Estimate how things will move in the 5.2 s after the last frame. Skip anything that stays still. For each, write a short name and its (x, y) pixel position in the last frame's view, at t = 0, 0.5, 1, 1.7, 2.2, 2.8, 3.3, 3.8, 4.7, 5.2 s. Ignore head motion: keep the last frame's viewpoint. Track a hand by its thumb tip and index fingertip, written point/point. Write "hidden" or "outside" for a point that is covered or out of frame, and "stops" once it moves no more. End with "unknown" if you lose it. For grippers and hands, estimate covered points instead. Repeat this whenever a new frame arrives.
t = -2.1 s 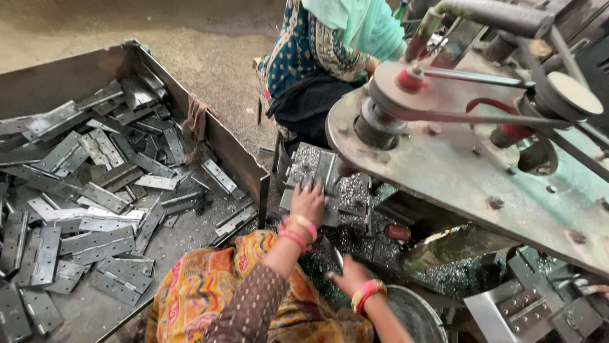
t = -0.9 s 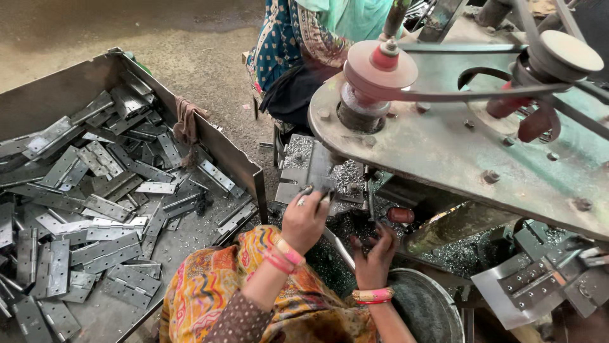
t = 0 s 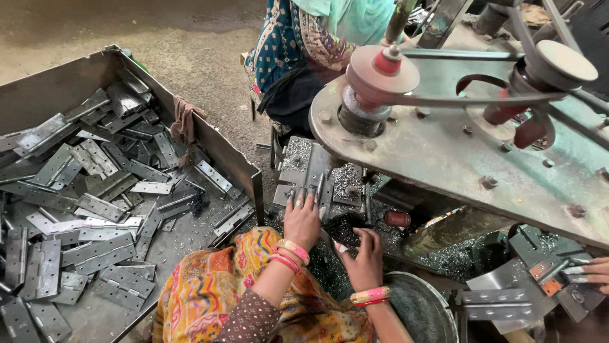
steel hinge: (318, 191) (313, 188) (316, 180) (318, 166) (318, 163) (313, 158) stops
steel hinge: (125, 287) (125, 287) (125, 287) (125, 287) (125, 287) (125, 287) (123, 284) (115, 280) (288, 217) (311, 197)
metal lever handle: (337, 250) (332, 254) (335, 247) (337, 249) (336, 246) (345, 250) (349, 241) (347, 244) (333, 255) (331, 251)
left hand: (316, 211)/(312, 205) (315, 204)/(309, 197) (316, 204)/(312, 195) (319, 199)/(318, 191) (320, 191)/(316, 188) (286, 211)/(281, 199) (120, 267)/(103, 258) (134, 272)/(127, 265) (294, 246)/(298, 234) (309, 224)/(309, 209)
right hand: (338, 244)/(355, 228) (334, 265)/(345, 247) (328, 266)/(344, 256) (328, 268)/(345, 257) (329, 265)/(345, 255) (343, 257)/(353, 245) (352, 227)/(363, 219) (349, 231)/(358, 224) (336, 251)/(345, 240) (333, 251)/(342, 238)

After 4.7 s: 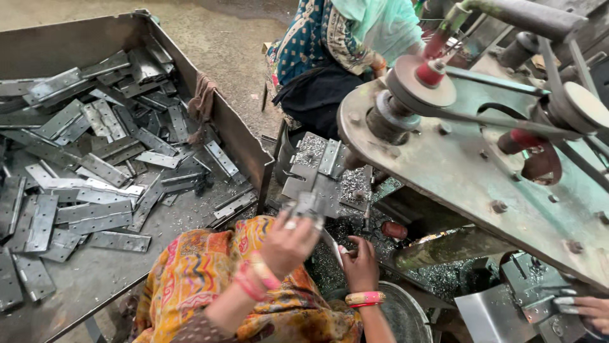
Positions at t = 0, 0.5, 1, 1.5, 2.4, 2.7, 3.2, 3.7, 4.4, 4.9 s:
steel hinge: (307, 207) (325, 192) (326, 188) (324, 192) (330, 177) (330, 170) (334, 161) (332, 170) (320, 186) (333, 192)
metal lever handle: (337, 252) (336, 248) (330, 263) (324, 271) (336, 251) (328, 268) (331, 263) (339, 247) (349, 254) (349, 251)
left hand: (307, 236)/(313, 225) (318, 218)/(319, 204) (319, 212)/(319, 203) (317, 214)/(318, 203) (326, 204)/(322, 198) (325, 202)/(325, 195) (328, 184)/(327, 179) (330, 200)/(326, 196) (339, 199)/(342, 187) (337, 213)/(327, 203)
right hand: (341, 248)/(351, 238) (338, 247)/(348, 237) (322, 279)/(337, 268) (319, 286)/(331, 279) (326, 264)/(343, 253) (321, 285)/(334, 273) (323, 278)/(339, 265) (342, 244)/(356, 239) (360, 237)/(376, 230) (357, 238)/(372, 228)

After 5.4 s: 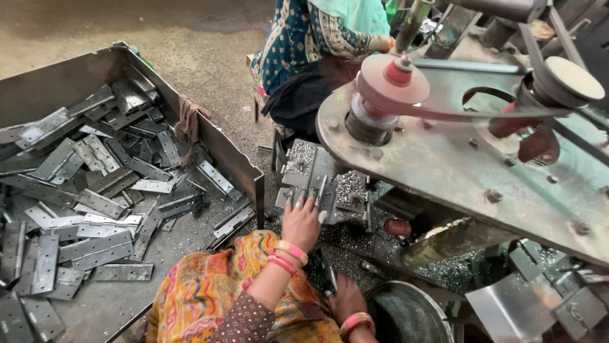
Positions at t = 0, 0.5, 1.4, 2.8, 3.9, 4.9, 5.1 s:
steel hinge: (320, 191) (320, 177) (323, 172) (322, 160) stops
steel hinge: (124, 272) (124, 272) (124, 272) (124, 272) (137, 277) (322, 193) (319, 192)
metal lever handle: (331, 275) (333, 266) (336, 254) (352, 248) (351, 246) (339, 252) (337, 262)
left hand: (323, 213)/(315, 207) (324, 199)/(316, 190) (321, 205)/(319, 198) (189, 241)/(191, 236) (130, 286)/(126, 273) (325, 217)/(318, 208) (316, 213)/(315, 201)
right hand: (327, 293)/(337, 271) (330, 283)/(342, 272) (328, 276)/(346, 261) (358, 242)/(368, 228) (356, 244)/(364, 231) (338, 255)/(347, 244) (333, 269)/(346, 252)

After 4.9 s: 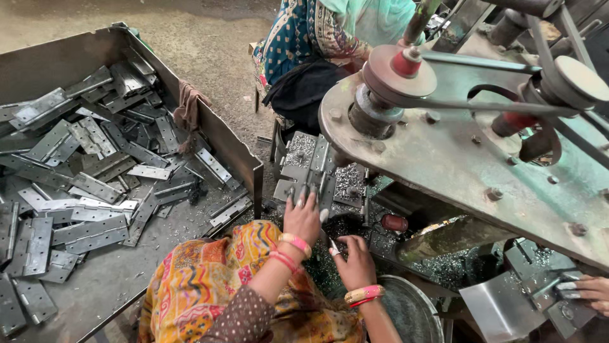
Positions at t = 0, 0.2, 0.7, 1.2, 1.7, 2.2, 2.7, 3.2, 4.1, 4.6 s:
steel hinge: (319, 188) (316, 187) (320, 176) (317, 182) (318, 166) (321, 159) (320, 210) (307, 189) (320, 184) (321, 180)
metal lever handle: (333, 248) (331, 257) (332, 245) (328, 264) (326, 266) (326, 266) (343, 252) (340, 252) (326, 268) (327, 271)
left hand: (321, 212)/(314, 203) (312, 208)/(311, 195) (318, 206)/(314, 197) (315, 209)/(312, 198) (316, 202)/(316, 195) (317, 185)/(317, 180) (314, 229)/(315, 216) (325, 202)/(320, 187) (317, 212)/(313, 201) (322, 205)/(313, 196)
right hand: (332, 250)/(341, 240) (327, 264)/(340, 248) (324, 267)/(341, 255) (320, 282)/(337, 265) (318, 286)/(333, 276) (318, 281)/(331, 268) (349, 235)/(369, 222) (350, 236)/(370, 224) (320, 286)/(336, 268) (321, 286)/(333, 278)

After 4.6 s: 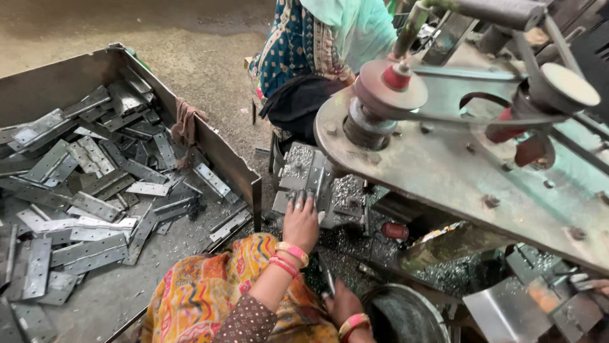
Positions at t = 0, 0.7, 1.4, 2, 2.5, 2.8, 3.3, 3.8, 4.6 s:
steel hinge: (319, 187) (317, 174) (319, 165) (319, 165) (319, 165) (319, 165) (319, 165) (319, 165) hidden
steel hinge: (90, 253) (90, 253) (90, 253) (87, 253) (95, 253) (162, 219) (306, 205) (316, 196) (316, 179)
metal lever handle: (329, 278) (329, 271) (340, 273) (338, 263) (336, 255) (335, 249) (335, 258) stops
left hand: (321, 212)/(312, 203) (319, 209)/(315, 204) (310, 202)/(312, 193) (111, 256)/(107, 239) (114, 253)/(116, 249) (168, 220)/(157, 208) (323, 227)/(309, 208) (320, 225)/(313, 209) (317, 209)/(319, 198)
right hand: (324, 294)/(336, 284) (323, 292)/(338, 279) (333, 284)/(346, 264) unknown

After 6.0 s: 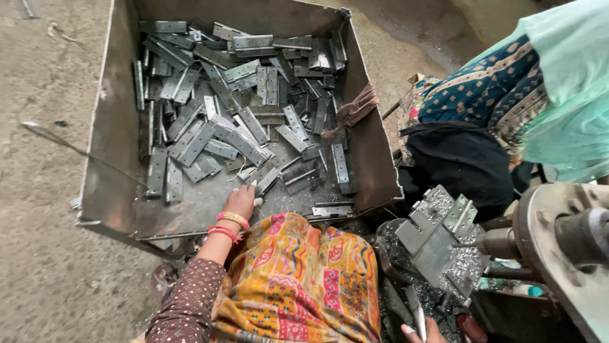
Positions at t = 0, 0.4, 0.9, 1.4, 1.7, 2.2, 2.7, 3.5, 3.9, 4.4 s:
steel hinge: (266, 181) (263, 179) (416, 259) (437, 249) (439, 246) (441, 244) (434, 246) (445, 231) (447, 226) (435, 270)
metal lever handle: (417, 313) (410, 312) (405, 311) (402, 308) (403, 306) (386, 313) (376, 324) (394, 312) (382, 318) (426, 323)
left hand: (249, 193)/(251, 186) (258, 187)/(246, 177) (390, 257)/(389, 238) (413, 270)/(417, 256) (412, 264)/(416, 251) (414, 262)/(417, 250) (412, 259)/(413, 249) (427, 253)/(425, 242) (423, 242)/(426, 236) (414, 283)/(418, 274)
right hand: (398, 320)/(418, 309) (394, 318)/(413, 308) (389, 316)/(407, 317) (387, 319)/(406, 317) (387, 317)/(407, 315) (372, 325)/(389, 327) (366, 332)/(378, 333) (377, 319)/(396, 322) (368, 332)/(385, 329) (441, 313)/(468, 315)

